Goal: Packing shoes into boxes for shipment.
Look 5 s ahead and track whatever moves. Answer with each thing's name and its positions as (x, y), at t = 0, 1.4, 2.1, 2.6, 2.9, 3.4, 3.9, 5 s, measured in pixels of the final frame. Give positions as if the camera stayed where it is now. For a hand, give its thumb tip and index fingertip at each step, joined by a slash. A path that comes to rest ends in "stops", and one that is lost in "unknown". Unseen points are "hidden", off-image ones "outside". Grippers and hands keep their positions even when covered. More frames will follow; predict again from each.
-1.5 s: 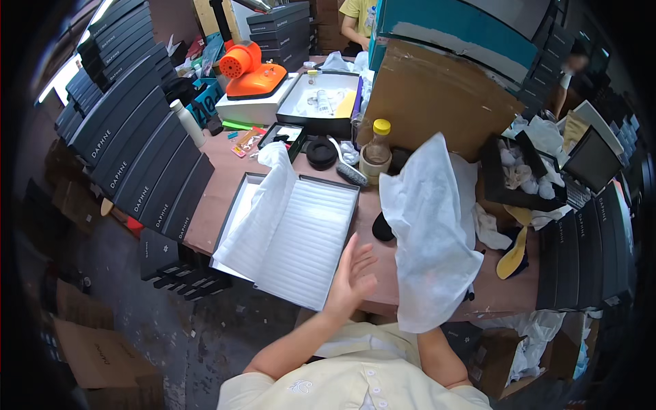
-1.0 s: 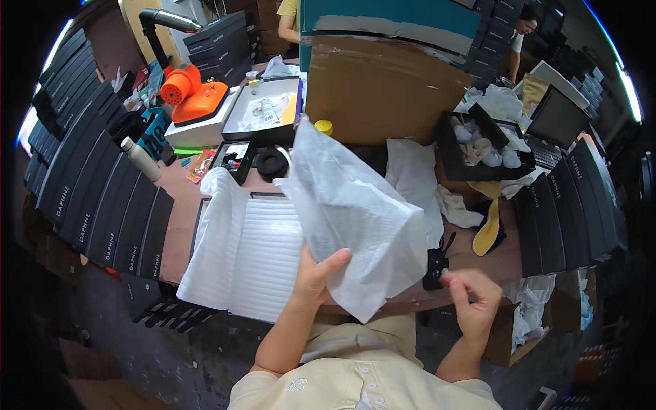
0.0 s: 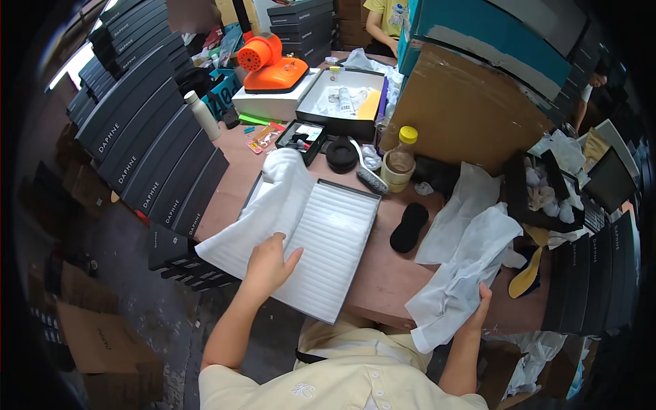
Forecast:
ribbed white foam sheet: (292, 231) (283, 234) (285, 226) (330, 240) (331, 254) stops
shoe in white dust bag: (463, 277) (458, 275) (315, 244) hidden hidden hidden hidden hidden
white dust bag: (459, 210) (459, 210) (459, 210) (459, 210) (459, 210) (485, 181) (511, 168) (489, 261)
black strappy heeled sandal: (478, 299) (478, 299) (478, 299) (478, 299) (478, 299) (478, 299) (472, 274) (465, 328)
left hand: (298, 254)/(280, 236) (373, 308)/(375, 294) (247, 242)/(255, 231) (323, 291)/(333, 268) (290, 248)/(298, 236) (452, 191)/(436, 177) (475, 168)/(526, 148) (493, 271)/(497, 260)
right hand: (484, 284)/(465, 268) (454, 332)/(453, 280) (289, 283)/(319, 265) (296, 335)/(310, 316) (466, 232)/(470, 228) (451, 206)/(454, 204) (466, 299)/(487, 287) (465, 362)/(465, 343)

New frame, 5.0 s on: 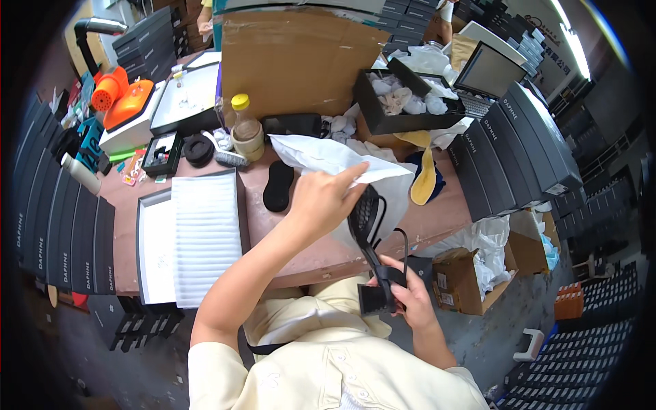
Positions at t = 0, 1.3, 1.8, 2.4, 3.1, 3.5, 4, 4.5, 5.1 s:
dark gray shoebox base: (217, 236) (217, 236) (217, 236) (217, 236) (217, 236) (217, 236) (217, 236) (219, 205) (225, 245)
dark gray shoebox lid: (159, 248) (159, 248) (159, 248) (159, 248) (159, 248) (159, 248) (160, 245) (212, 196) (208, 240)
ribbed white foam sheet: (207, 238) (207, 238) (207, 238) (207, 238) (207, 238) (224, 224) (215, 242) hidden hidden
white dust bag: (354, 174) (354, 171) (343, 217) (391, 220) (224, 237) (217, 220) hidden hidden hidden
black strappy heeled sandal: (375, 251) hidden (324, 223) hidden hidden hidden hidden hidden hidden
left hand: (363, 182)/(364, 170) (321, 110)/(332, 128) (387, 126)/(370, 160) (170, 256)/(150, 256) (209, 275)/(200, 252) (238, 268)/(226, 241) (194, 299)/(184, 284) (159, 307)/(159, 278) (182, 245)/(188, 246)
right hand: (393, 282)/(383, 264) (413, 272)/(421, 273) (317, 216)/(322, 168) (422, 191)/(377, 181) (205, 196)/(219, 189) (228, 138)/(232, 141) (191, 245)/(186, 214) (246, 202)/(242, 192) (220, 228)/(244, 209)

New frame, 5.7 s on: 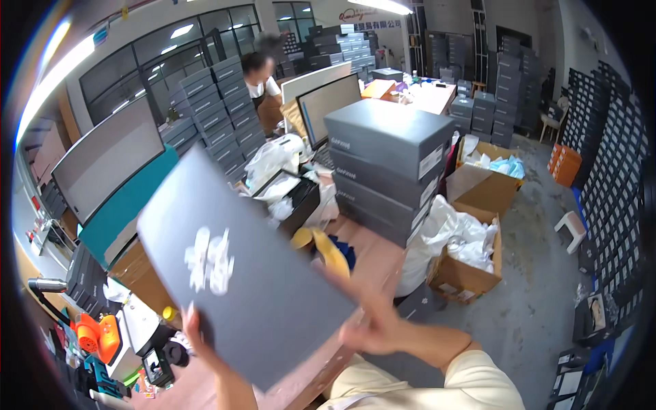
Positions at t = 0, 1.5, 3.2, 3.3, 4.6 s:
black oval shoe sponge: hidden (212, 353) (175, 350) stops
dark gray shoebox base: hidden hidden outside outside (252, 405)
dark gray shoebox lid: hidden hidden outside (206, 409) (255, 404)
blue cloth: (341, 253) (341, 253) (341, 253) (341, 253) (207, 356)
left hand: (187, 315)/(202, 300) outside outside outside outside
right hand: (338, 333)/(330, 266) (226, 354)/(207, 346) unknown

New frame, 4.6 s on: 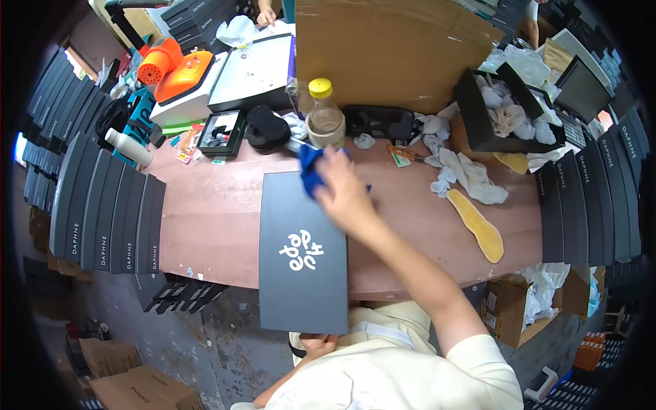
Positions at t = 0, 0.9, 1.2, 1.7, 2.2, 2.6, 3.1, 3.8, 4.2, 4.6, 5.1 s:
dark gray shoebox base: (304, 256) (315, 249) (312, 250) (318, 249) (314, 248) (317, 254) stops
dark gray shoebox lid: (303, 252) (299, 248) (299, 248) (307, 249) (308, 243) (155, 205) (205, 234) stops
blue cloth: (320, 172) (425, 211) stops
yellow insole: (476, 225) (468, 214) (487, 172) (487, 180) stops
white paper tags: hidden hidden hidden hidden hidden (292, 255) (299, 253) (289, 178) (239, 195) (313, 236) (300, 244)
thin white wrapping sheet: hidden hidden hidden hidden hidden (315, 237) (315, 237) (332, 231) (322, 247) stops
white dust bag: hidden hidden hidden hidden hidden hidden hidden (315, 200) (321, 225) (311, 206) (380, 210)
left hand: (337, 323)/(337, 320) (229, 278)/(232, 267) (252, 271)/(260, 265) (259, 262)/(273, 263) (258, 288)/(268, 263) (190, 273)/(163, 252) (305, 263)/(304, 215) (273, 199)/(273, 180) (233, 207)/(237, 197) (287, 241)/(303, 232) (282, 222)/(293, 221)
right hand: (320, 187)/(319, 164) (477, 226)/(487, 212) (507, 189)/(512, 174) (346, 276)/(355, 257) (364, 274)/(348, 254) (398, 246)/(404, 217) (330, 264)/(317, 236) (303, 234)/(311, 223) (316, 216)/(312, 181) (321, 225)/(318, 187) (391, 213)/(393, 186)

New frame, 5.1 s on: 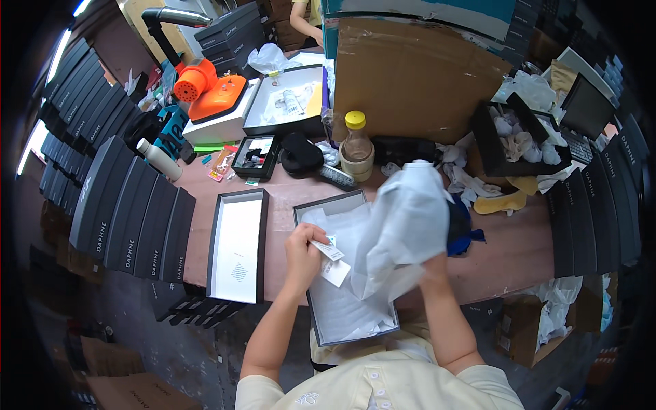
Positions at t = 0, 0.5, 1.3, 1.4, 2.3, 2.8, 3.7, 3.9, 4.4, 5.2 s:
white paper tags: (331, 261) hidden hidden hidden hidden hidden hidden hidden (495, 171) (353, 258)
thin white wrapping sheet: (346, 277) (354, 257) (357, 309) (357, 309) (357, 309) (357, 309) (361, 246) (360, 250) (366, 238) (285, 319)
white dust bag: (405, 231) (488, 238) (340, 219) (338, 231) (336, 244) (192, 197) (270, 288) (271, 291) (279, 288) (198, 300)
black pump with wrapped toe: hidden hidden (403, 210) (377, 238) (423, 257) (453, 263) (446, 236) stops
white dust bag: hidden hidden hidden hidden hidden hidden hidden hidden (352, 318) (329, 286)
left hand: (314, 242)/(324, 241) (364, 230)/(358, 206) (282, 223)/(295, 197) (274, 221)/(291, 202) (264, 259)/(277, 216) (119, 228)/(132, 203) (346, 297)/(338, 269) (349, 300)/(336, 273) (374, 265)/(360, 259) (155, 374)/(122, 327)
right hand: (415, 232)/(416, 209) (520, 244)/(516, 222) (423, 268)/(442, 258) (392, 302)/(394, 295) (401, 279)/(424, 230) (520, 258)/(517, 272) (355, 240)/(351, 224) (353, 236)/(351, 224) (497, 177)/(481, 171) (332, 303)/(329, 279)

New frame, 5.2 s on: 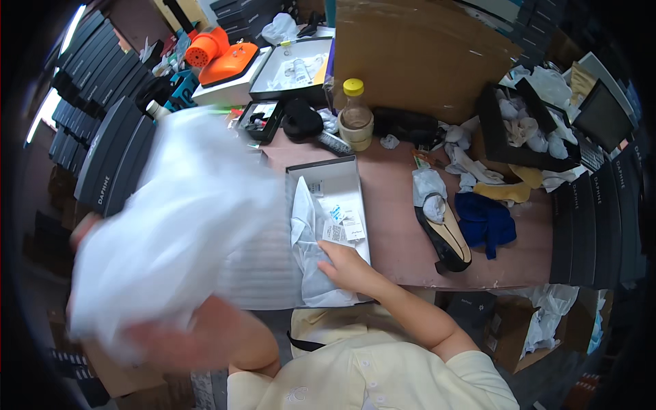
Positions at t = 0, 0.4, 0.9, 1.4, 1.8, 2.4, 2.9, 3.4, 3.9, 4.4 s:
thin white wrapping sheet: (256, 261) (221, 168) stops
white dust bag: (174, 225) (321, 209) (286, 178) stops
white dust bag: (316, 246) (419, 257) (392, 191) (320, 189) (295, 213) (333, 230) (330, 231) (245, 174) (245, 167) (245, 167)
crumpled paper stuffing ball: hidden hidden hidden hidden hidden hidden hidden (373, 212) (378, 218) (403, 185)
left hand: (117, 284)/(101, 239) (316, 242)/(321, 238) (310, 193)/(289, 137) (229, 177)/(245, 156) (212, 212)/(227, 190) (256, 232)/(271, 211) (245, 195)/(255, 189) (277, 215)/(273, 215) (387, 252)/(358, 227) (380, 273)/(355, 225)
right hand: (317, 264)/(319, 240) (450, 263)/(424, 249) (398, 241)/(388, 214) (363, 247)/(403, 214) (350, 266)/(368, 266) (406, 232)/(390, 227) (407, 295)/(402, 245) (364, 271)/(386, 243) (384, 221)/(383, 200) (390, 204)/(399, 198)

